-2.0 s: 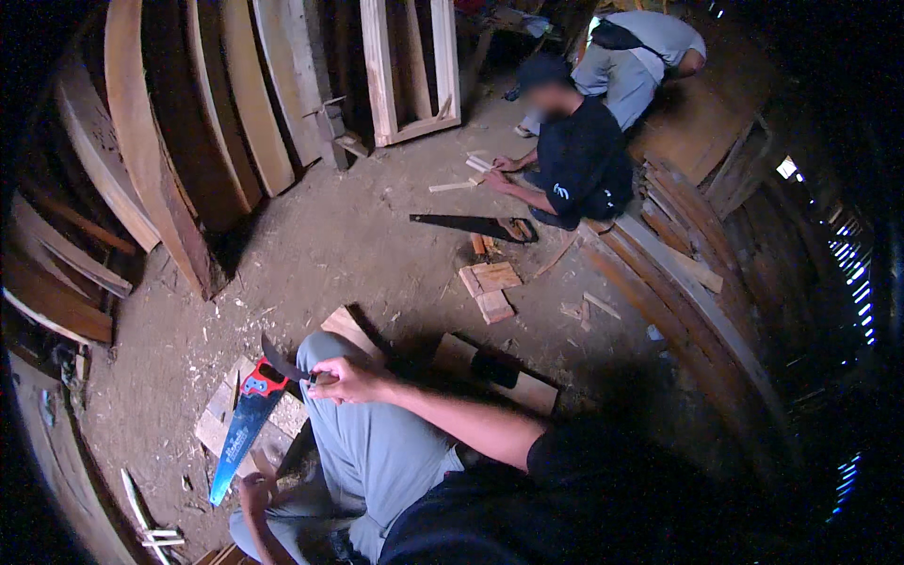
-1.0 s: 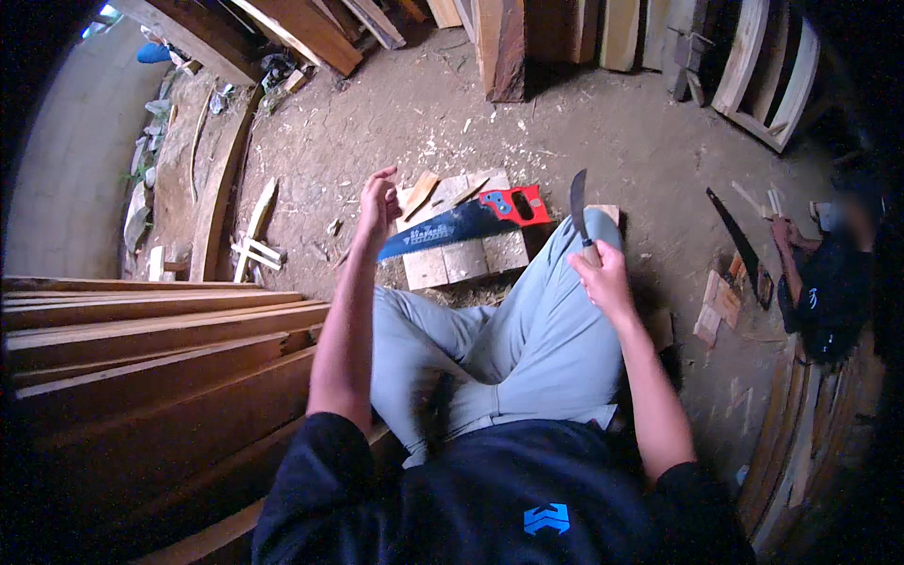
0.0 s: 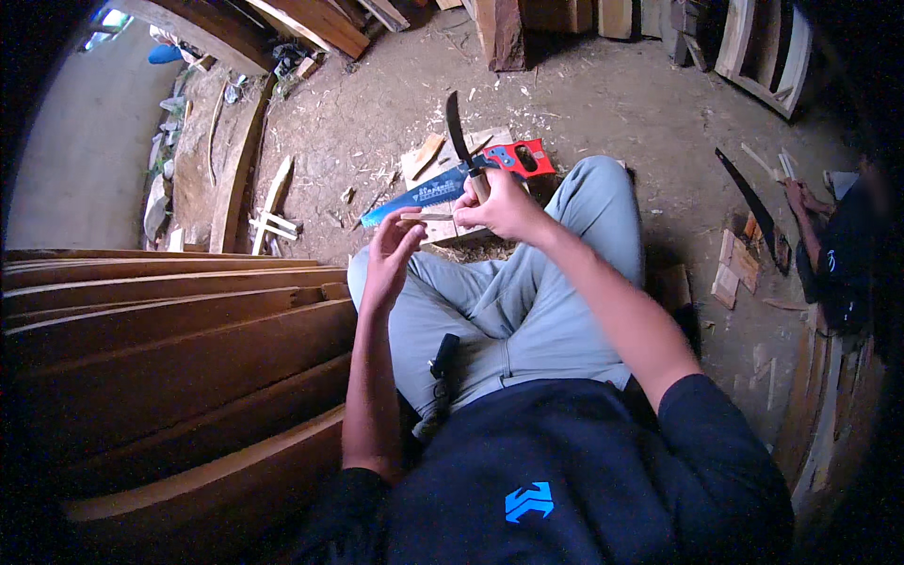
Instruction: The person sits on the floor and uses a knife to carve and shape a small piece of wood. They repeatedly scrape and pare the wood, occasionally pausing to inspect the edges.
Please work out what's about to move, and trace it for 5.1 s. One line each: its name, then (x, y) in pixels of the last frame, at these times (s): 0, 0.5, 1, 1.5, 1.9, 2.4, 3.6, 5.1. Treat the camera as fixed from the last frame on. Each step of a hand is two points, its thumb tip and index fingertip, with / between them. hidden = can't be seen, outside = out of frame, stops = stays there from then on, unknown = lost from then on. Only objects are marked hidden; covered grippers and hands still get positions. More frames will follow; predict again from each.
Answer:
curved carving knife: (465, 155) (473, 175) (486, 219) (491, 223) stops
small pointed wooden stick: (432, 216) (468, 235) (478, 232) stops
left hand: (416, 225)/(415, 211) (467, 238)/(469, 250) (476, 233)/(486, 244) (478, 236)/(494, 242) (481, 233)/(495, 241) (479, 231)/(493, 238) (479, 224)/(490, 231) (482, 232)/(495, 238)
right hand: (459, 216)/(477, 202) (481, 208)/(500, 189) (504, 223)/(523, 219) (504, 224)/(528, 225) stops

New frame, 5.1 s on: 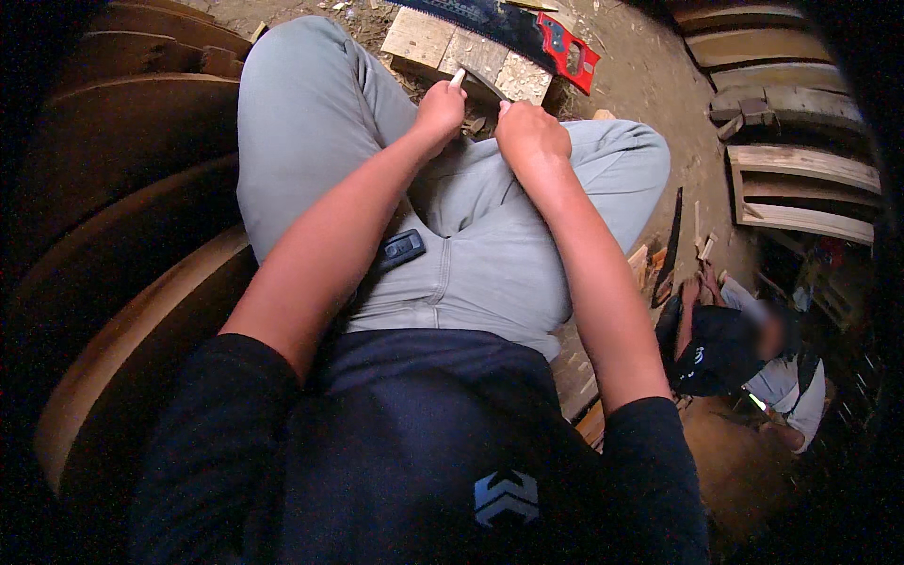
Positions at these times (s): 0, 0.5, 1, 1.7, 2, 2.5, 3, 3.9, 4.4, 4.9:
curved carving knife: (493, 89) (488, 92) (485, 85) (492, 86) (486, 92) (480, 88) (478, 79) (546, 98) (676, 169) (608, 229)
small pointed wooden stick: (456, 79) (456, 81) (453, 74) (452, 78) (452, 77) (444, 72) (447, 70) (519, 64) (587, 139) (607, 199)
left hand: (454, 84)/(459, 99) (458, 85)/(457, 95) (456, 77)/(452, 87) (450, 76)/(463, 85) (454, 80)/(466, 86) (451, 71)/(454, 86) (443, 73)/(451, 83) (506, 72)/(510, 94) (574, 139)/(576, 169) (592, 207)/(586, 224)
right hand: (504, 104)/(517, 122) (497, 111)/(511, 125) (489, 119)/(498, 115) (504, 102)/(517, 117) (496, 105)/(510, 121) (487, 105)/(502, 118) (484, 97)/(498, 108) (556, 133)/(567, 148) (675, 206)/(663, 218) (614, 254)/(597, 267)

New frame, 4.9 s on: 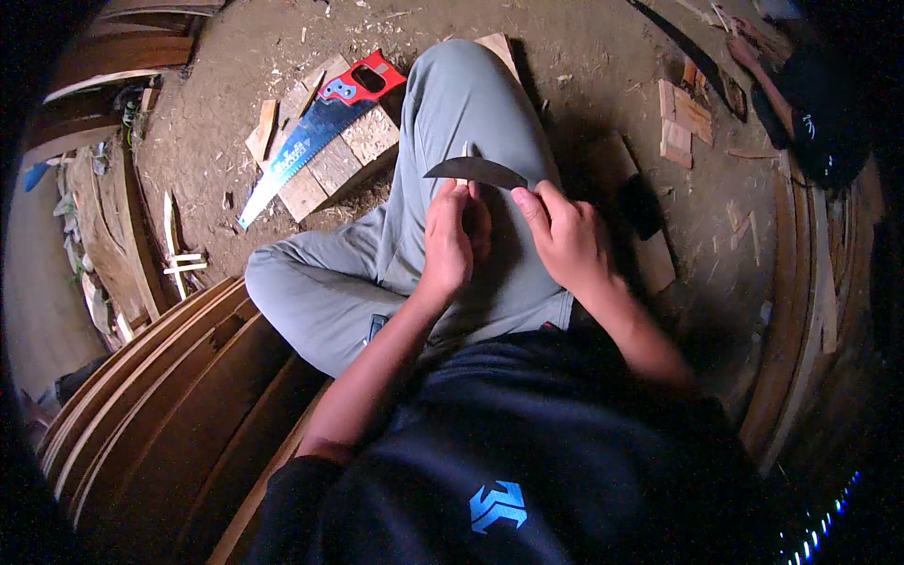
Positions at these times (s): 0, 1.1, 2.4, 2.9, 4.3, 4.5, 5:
curved carving knife: (497, 175) (384, 126) (354, 183) stops
small pointed wooden stick: (465, 158) (347, 187) (339, 193) stops
left hand: (455, 184)/(476, 196) (351, 193)/(365, 194) (338, 192)/(357, 196) (339, 193)/(357, 200) stops
right hand: (522, 191)/(540, 209) (421, 142)/(452, 160) (362, 186)/(389, 189) (365, 183)/(393, 185) (370, 196)/(393, 201) (370, 193)/(388, 195) (371, 192)/(389, 193)

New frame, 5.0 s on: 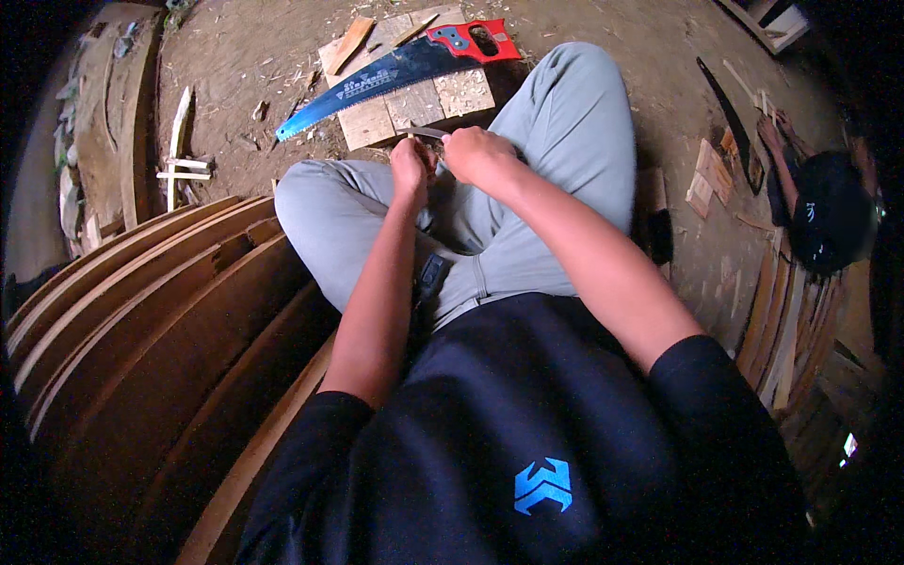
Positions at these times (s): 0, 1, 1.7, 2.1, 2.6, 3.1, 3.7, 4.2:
curved carving knife: (434, 133) (434, 131) (434, 112) (433, 124) (436, 127) (438, 127) (435, 127) (430, 124)
left hand: (410, 139)/(424, 150) (409, 136)/(422, 144) (409, 132)/(423, 141) (411, 132)/(427, 144) (418, 133)/(435, 151) (419, 132)/(434, 152) (431, 141)/(433, 152) (425, 136)/(434, 154)
right hand: (450, 142)/(460, 151) (445, 136)/(461, 152) (447, 122)/(460, 134) (448, 131)/(463, 144) (448, 130)/(468, 139) (451, 131)/(468, 140) (448, 132)/(466, 142) (444, 127)/(461, 140)

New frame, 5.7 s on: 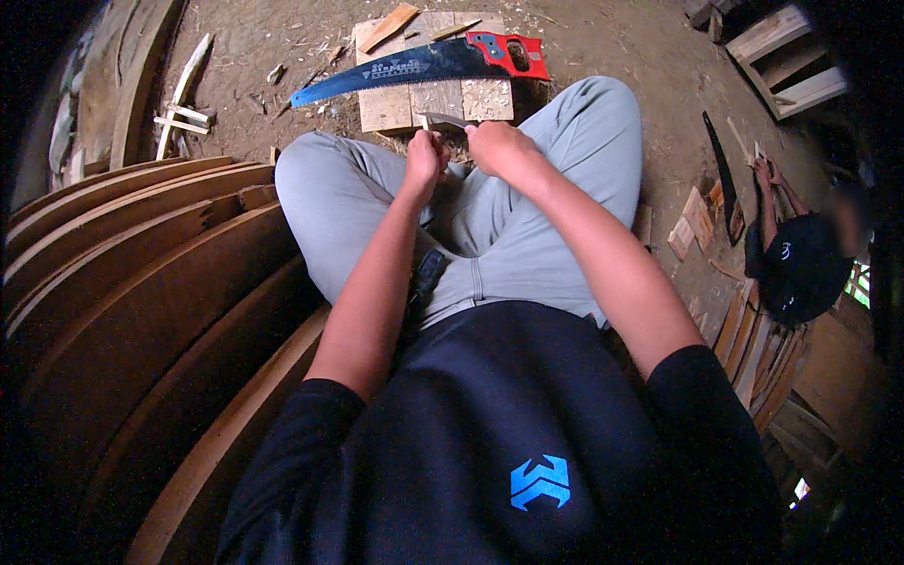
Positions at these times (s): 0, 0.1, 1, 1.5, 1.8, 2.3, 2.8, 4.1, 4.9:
right hand: (469, 128)/(482, 141) (465, 133)/(477, 147) (469, 133)/(482, 144) (459, 137)/(471, 147) (459, 136)/(470, 144) (461, 139)/(471, 149) (463, 140)/(473, 148) (450, 135)/(462, 148) (463, 122)/(473, 135)

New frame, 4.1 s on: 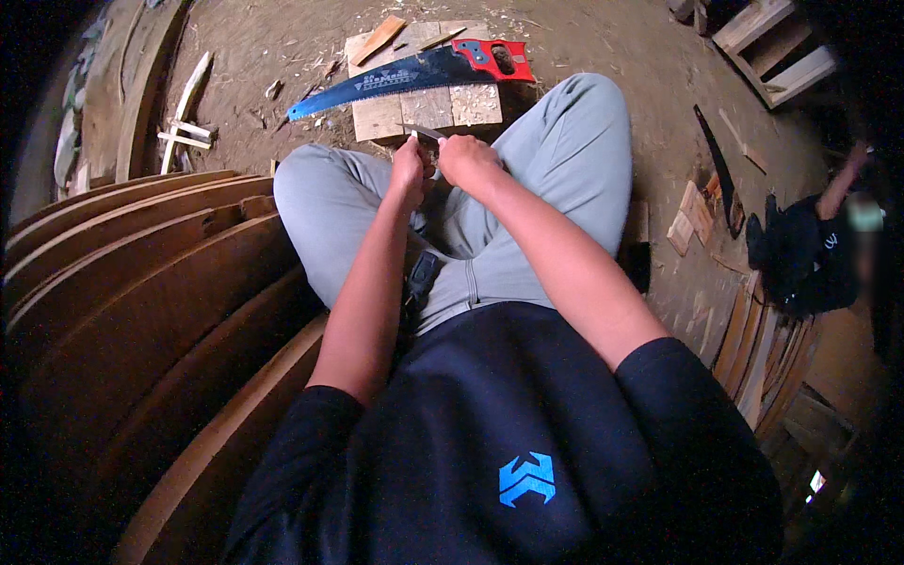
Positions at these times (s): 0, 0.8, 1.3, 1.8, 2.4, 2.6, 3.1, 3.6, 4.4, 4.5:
curved carving knife: (431, 134) (440, 119) (446, 126) (450, 119) (445, 117) (443, 125) (442, 126) (443, 121) (446, 123) (452, 123)
right hand: (442, 140)/(455, 153) (454, 127)/(464, 140) (455, 133)/(470, 149) (458, 128)/(477, 138) (461, 126)/(471, 130) (459, 127)/(471, 133) (453, 134)/(472, 149) (457, 130)/(465, 150) (462, 134)/(468, 134) (462, 136)/(465, 133)

